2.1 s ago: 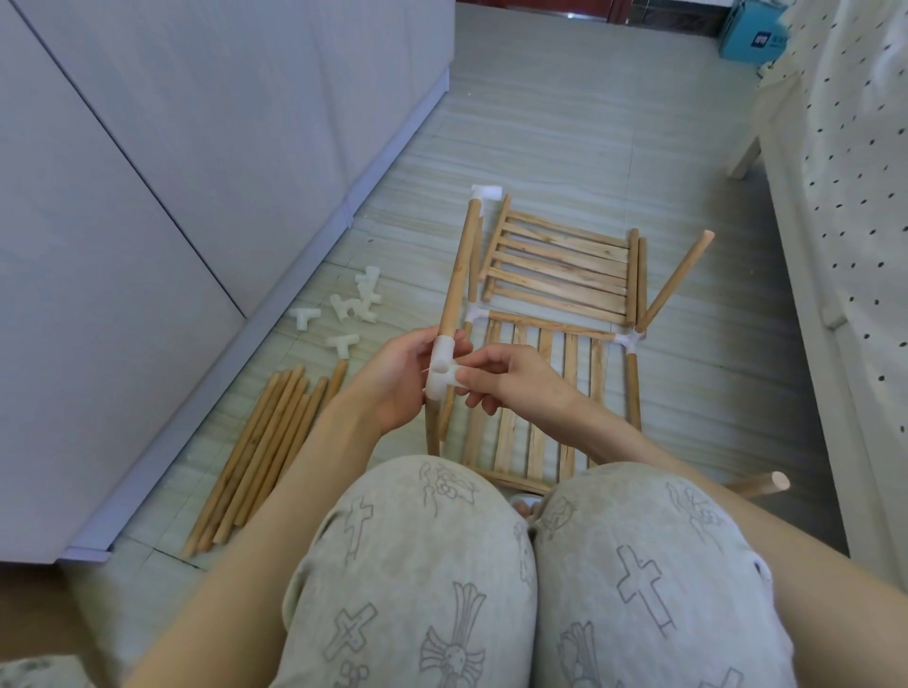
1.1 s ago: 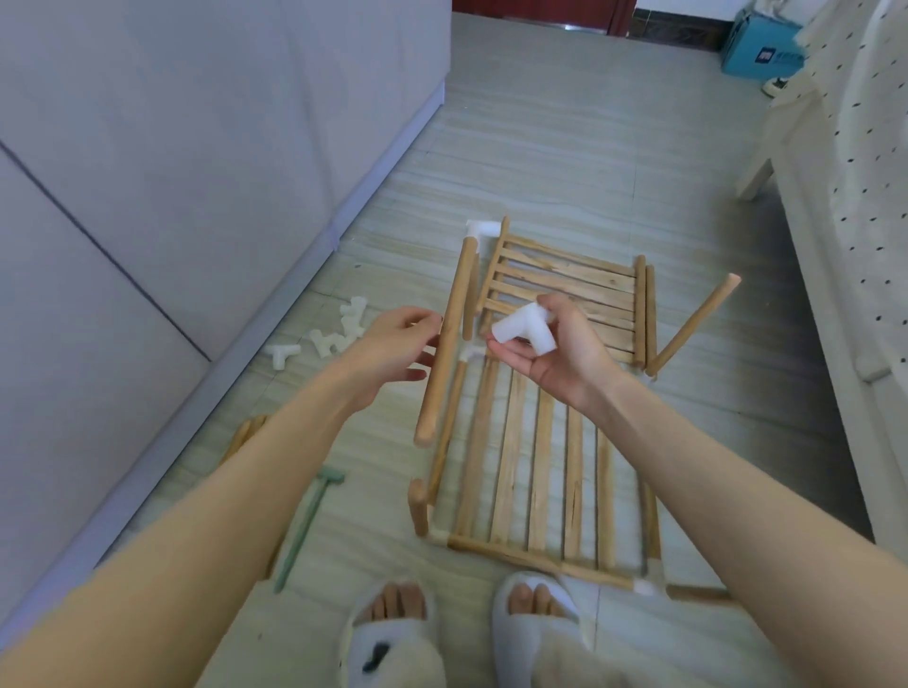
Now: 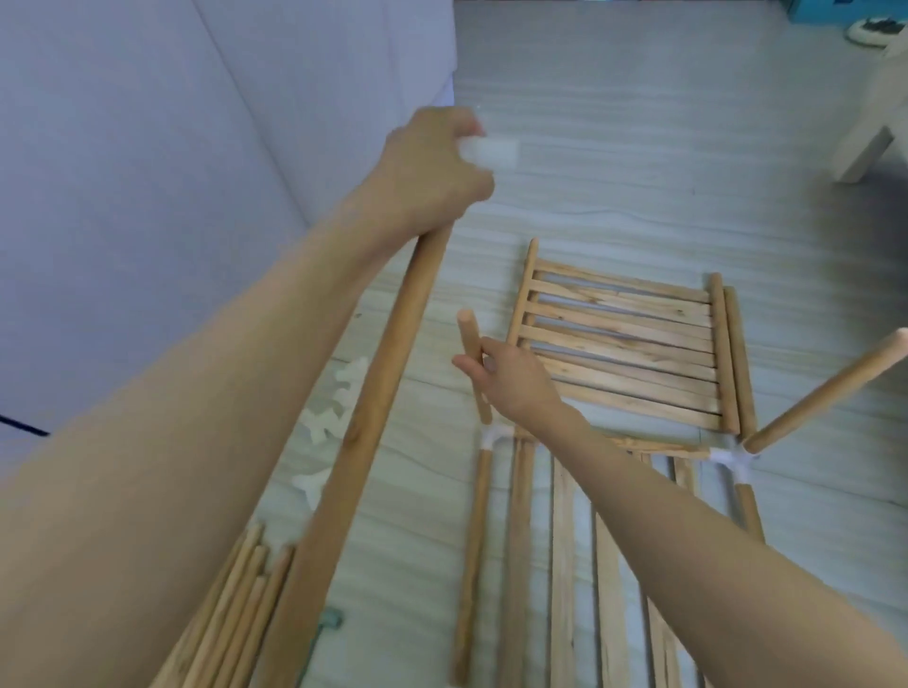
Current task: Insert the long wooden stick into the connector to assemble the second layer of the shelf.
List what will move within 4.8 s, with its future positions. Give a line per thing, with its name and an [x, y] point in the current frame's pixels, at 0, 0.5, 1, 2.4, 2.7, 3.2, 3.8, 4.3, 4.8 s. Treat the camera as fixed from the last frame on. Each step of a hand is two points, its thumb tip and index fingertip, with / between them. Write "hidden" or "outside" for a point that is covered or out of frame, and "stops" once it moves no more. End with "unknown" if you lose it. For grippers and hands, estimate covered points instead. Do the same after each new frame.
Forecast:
white plastic connector: hidden [519, 324] [533, 308] hidden hidden hidden hidden hidden hidden
white plastic connector: [487, 150] [469, 281] [472, 266] [478, 300] [475, 297] [470, 319] [461, 324] stops
long wooden stick: [355, 447] hidden hidden [358, 400] [367, 400] [383, 424] [385, 430] [399, 446] [409, 463]
left hand: [485, 170]/[487, 150] [474, 300]/[459, 252] [452, 287]/[473, 316] [465, 282]/[473, 288] [455, 287]/[456, 293] [460, 302]/[457, 298] [460, 307]/[468, 315] [459, 320]/[460, 308] [455, 327]/[465, 320]
right hand: [454, 351]/[476, 364] [472, 268]/[476, 307] [483, 273]/[481, 281] [451, 252]/[494, 278] [453, 253]/[470, 278] [445, 281]/[442, 283] [439, 278]/[445, 282] [443, 281]/[450, 280] [446, 285]/[450, 312]

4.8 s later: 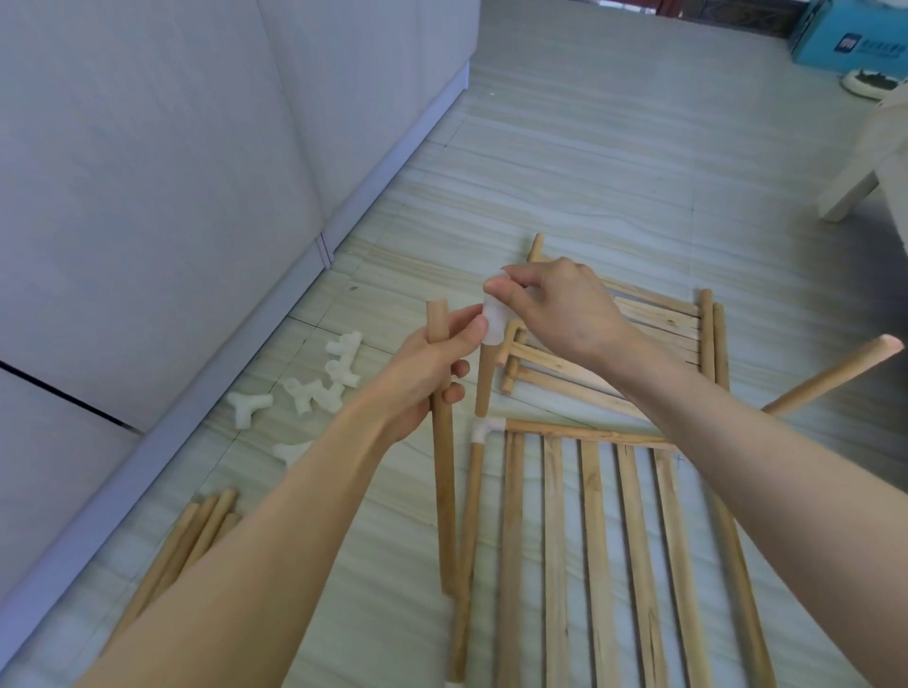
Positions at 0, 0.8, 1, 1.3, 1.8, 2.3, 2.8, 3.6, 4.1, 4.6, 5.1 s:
white plastic connector: hidden hidden hidden hidden hidden hidden [641, 434] outside outside outside outside
white plastic connector: [495, 318] [512, 307] [510, 310] [503, 304] [494, 300] [503, 302] [524, 303] stops
long wooden stick: [443, 444] [479, 314] [479, 316] [461, 344] [444, 523] [510, 522] [539, 567] stops
left hand: [488, 315]/[495, 309] [511, 335]/[515, 328] [508, 335]/[511, 336] [490, 351]/[468, 351] [526, 361]/[508, 379] [546, 331]/[532, 347] [512, 504]/[506, 505] outside outside outside outside
right hand: [485, 272]/[483, 300] [491, 298]/[498, 302] [488, 298]/[502, 308] [481, 294]/[496, 315] [472, 297]/[512, 320] [488, 303]/[514, 330] [666, 342]/[611, 396] outside outside outside outside

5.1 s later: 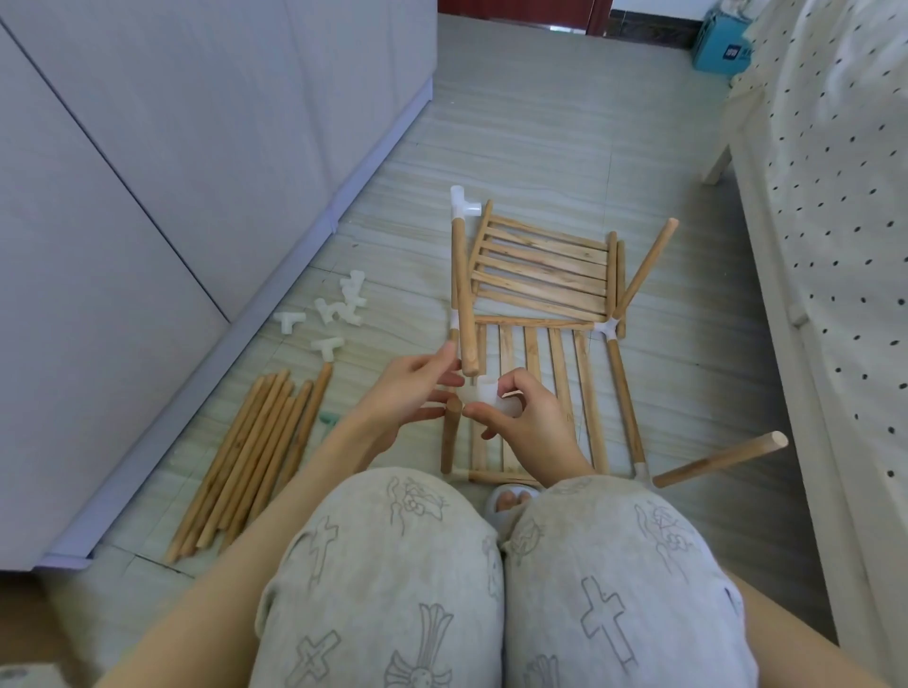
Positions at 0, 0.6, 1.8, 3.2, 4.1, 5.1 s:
white plastic connector: [487, 396] [479, 389] [469, 375] [454, 392] [412, 359] [412, 359]
long wooden stick: [464, 295] [463, 292] [444, 289] [444, 289] [436, 253] [429, 271]
left hand: [455, 342]/[466, 366] [474, 353]/[482, 369] [457, 411]/[468, 394] [460, 379]/[487, 396] [453, 313]/[442, 329] [464, 320]/[444, 343]
right hand: [458, 405]/[493, 399] [451, 404]/[479, 389] [461, 380]/[460, 374] [457, 406]/[454, 388] [481, 189]/[501, 178] [459, 210]/[471, 218]

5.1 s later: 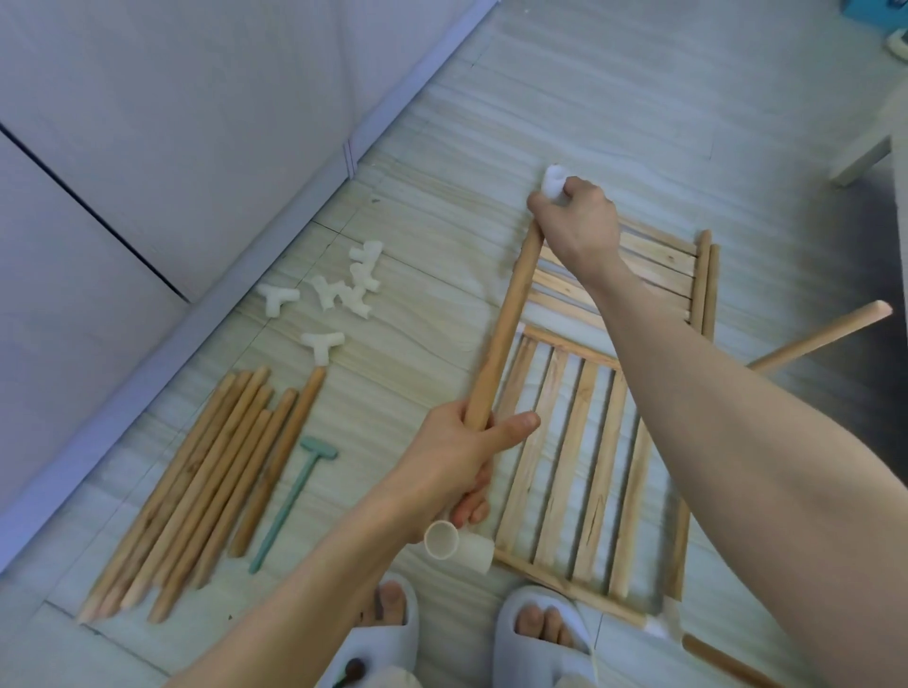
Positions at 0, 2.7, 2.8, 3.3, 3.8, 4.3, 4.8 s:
white plastic connector: [457, 543] [457, 543] [457, 543] [457, 543] [463, 505] [468, 471] hidden
long wooden stick: [498, 348] [518, 310] [518, 310] [518, 310] [518, 310] [516, 317] [427, 317]
long wooden stick: [159, 496] [194, 442] [205, 436] [395, 436] [566, 465] [874, 454] [843, 501]
slatted wooden shelf frame with posts: [570, 468] [570, 468] [570, 468] [570, 468] [570, 468] [580, 463] [543, 447]
left hand: [533, 413]/[492, 440] [195, 437]/[195, 429] [211, 427]/[214, 421] [445, 422]/[462, 373] [644, 525]/[686, 493] [496, 464]/[465, 385] [388, 434]/[385, 377]
right hand: [540, 198]/[557, 217] [470, 460]/[466, 454] [475, 474]/[472, 446] [733, 373]/[647, 369] [711, 551]/[676, 534] [828, 523]/[776, 536] [800, 540]/[772, 533]

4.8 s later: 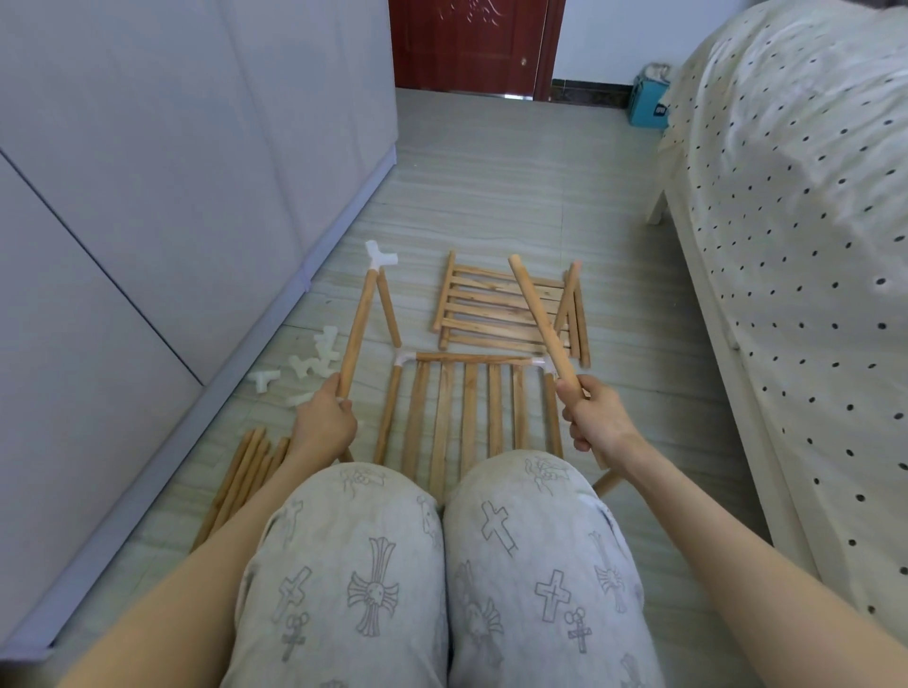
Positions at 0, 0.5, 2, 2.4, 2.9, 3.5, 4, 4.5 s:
long wooden stick: [357, 335] [323, 335] [319, 303] stops
long wooden stick: [553, 345] [544, 349] [456, 329] [490, 249] [559, 192] [570, 217] [563, 230] [569, 243]
white plastic connector: [299, 400] hidden [266, 320] [379, 225] [505, 209] [531, 231] [533, 239] [538, 233]
slatted wooden shelf frame with posts: [468, 423] [439, 424] [445, 437] stops
left hand: [343, 395]/[337, 370] [320, 399]/[315, 371] [276, 323]/[264, 312] [376, 230]/[381, 211] [504, 204]/[507, 187] [528, 234]/[533, 214] [521, 242]/[532, 225] [529, 242]/[534, 220]
right hand: [559, 379]/[554, 385] [540, 371]/[538, 383] [450, 340]/[453, 342] [465, 255]/[474, 265] [535, 176]/[522, 198] [546, 221]/[548, 226] [544, 238]/[546, 236] [554, 231]/[551, 241]

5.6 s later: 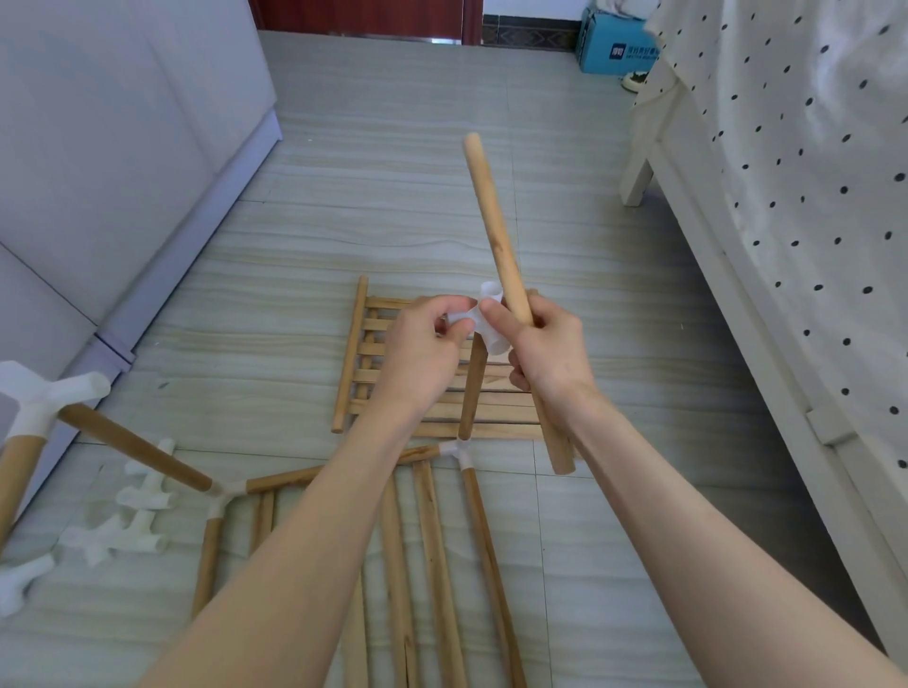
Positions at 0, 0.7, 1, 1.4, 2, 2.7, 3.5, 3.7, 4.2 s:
long wooden stick: [518, 305] [528, 292] [518, 296] [536, 344] [513, 338] [564, 550] [510, 540] stops
white plastic connector: [485, 316] [497, 324] [486, 327] [483, 327] [484, 313] [473, 320] [459, 306] [453, 315] [465, 319]
left hand: [466, 315]/[473, 299] [479, 319]/[488, 305] [469, 321]/[478, 308] [478, 313]/[483, 311] [495, 301]/[479, 290] [482, 325]/[466, 339] [464, 305]/[450, 303] [462, 318]/[450, 319] [478, 326]/[458, 339]
right hand: [482, 300]/[492, 317] [495, 307]/[507, 322] [484, 311]/[497, 329] [498, 346]/[490, 345] [477, 361]/[474, 361] [547, 545]/[553, 555] [443, 382]/[460, 389] [440, 392]/[456, 401] [472, 445]/[472, 422]

